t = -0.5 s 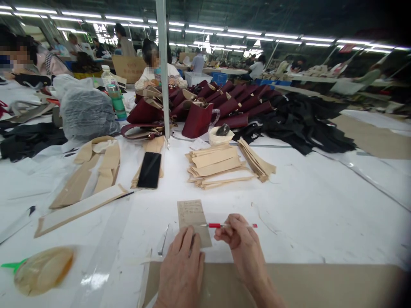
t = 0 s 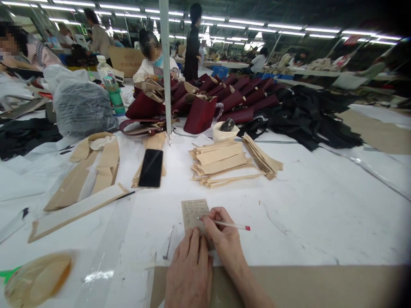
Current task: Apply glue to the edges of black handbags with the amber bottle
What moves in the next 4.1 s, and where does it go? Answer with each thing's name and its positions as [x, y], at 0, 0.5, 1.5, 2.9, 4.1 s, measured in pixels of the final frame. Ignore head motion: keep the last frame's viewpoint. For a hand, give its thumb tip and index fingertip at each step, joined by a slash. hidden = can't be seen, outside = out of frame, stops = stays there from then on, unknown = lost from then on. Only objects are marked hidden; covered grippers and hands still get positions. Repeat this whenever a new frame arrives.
pen with red ends: [225, 223] [221, 224] [217, 226] stops
right hand: [205, 215]/[210, 221] [202, 216]/[206, 223] [198, 217]/[203, 223] [198, 221]/[203, 230] [200, 217]/[203, 222]

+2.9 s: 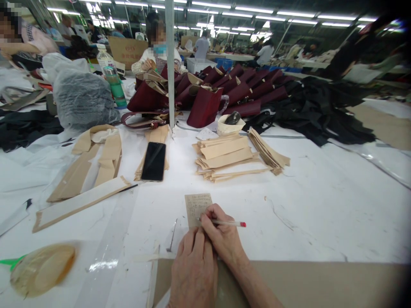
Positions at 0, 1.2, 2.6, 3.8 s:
pen with red ends: [223, 222] [226, 222] [233, 222] outside
left hand: [206, 250]/[212, 234] [207, 249]/[211, 233] [207, 250]/[210, 235] [217, 247]/[217, 242]
right hand: [203, 215]/[208, 224] [205, 210]/[208, 216] [212, 208]/[215, 215] outside/[234, 298]

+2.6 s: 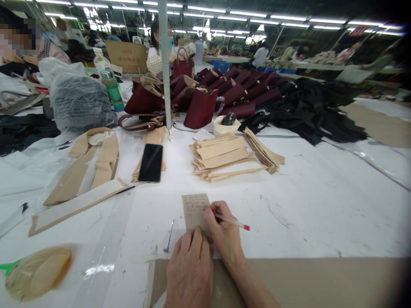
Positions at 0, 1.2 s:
pen with red ends: [228, 221] outside
left hand: [204, 249]/[206, 235] [212, 245]/[212, 241]
right hand: [208, 208]/[211, 214] outside/[228, 295]

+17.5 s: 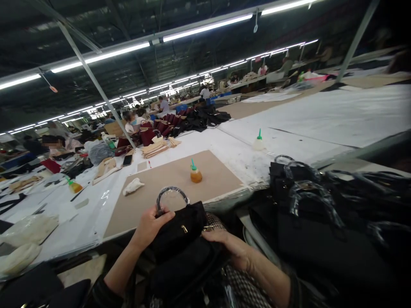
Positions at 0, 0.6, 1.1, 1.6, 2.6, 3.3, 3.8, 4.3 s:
black handbag with plastic-wrapped handles: [184, 246] [187, 228] [191, 229] [195, 231] [181, 227] [182, 232] [185, 236] [185, 224]
left hand: [174, 213]/[168, 218] [174, 229]/[174, 209] [178, 228]/[183, 226] [189, 225]/[197, 218] [174, 213]/[173, 217] [176, 226]/[172, 231] [184, 228]/[179, 234] [179, 223]/[177, 233]
right hand: [203, 232]/[198, 240] [197, 217]/[191, 214] [205, 218]/[200, 218] [204, 212]/[203, 219] [204, 210]/[203, 213] [198, 227]/[189, 226] [195, 233]/[184, 236] [211, 190]/[205, 191]

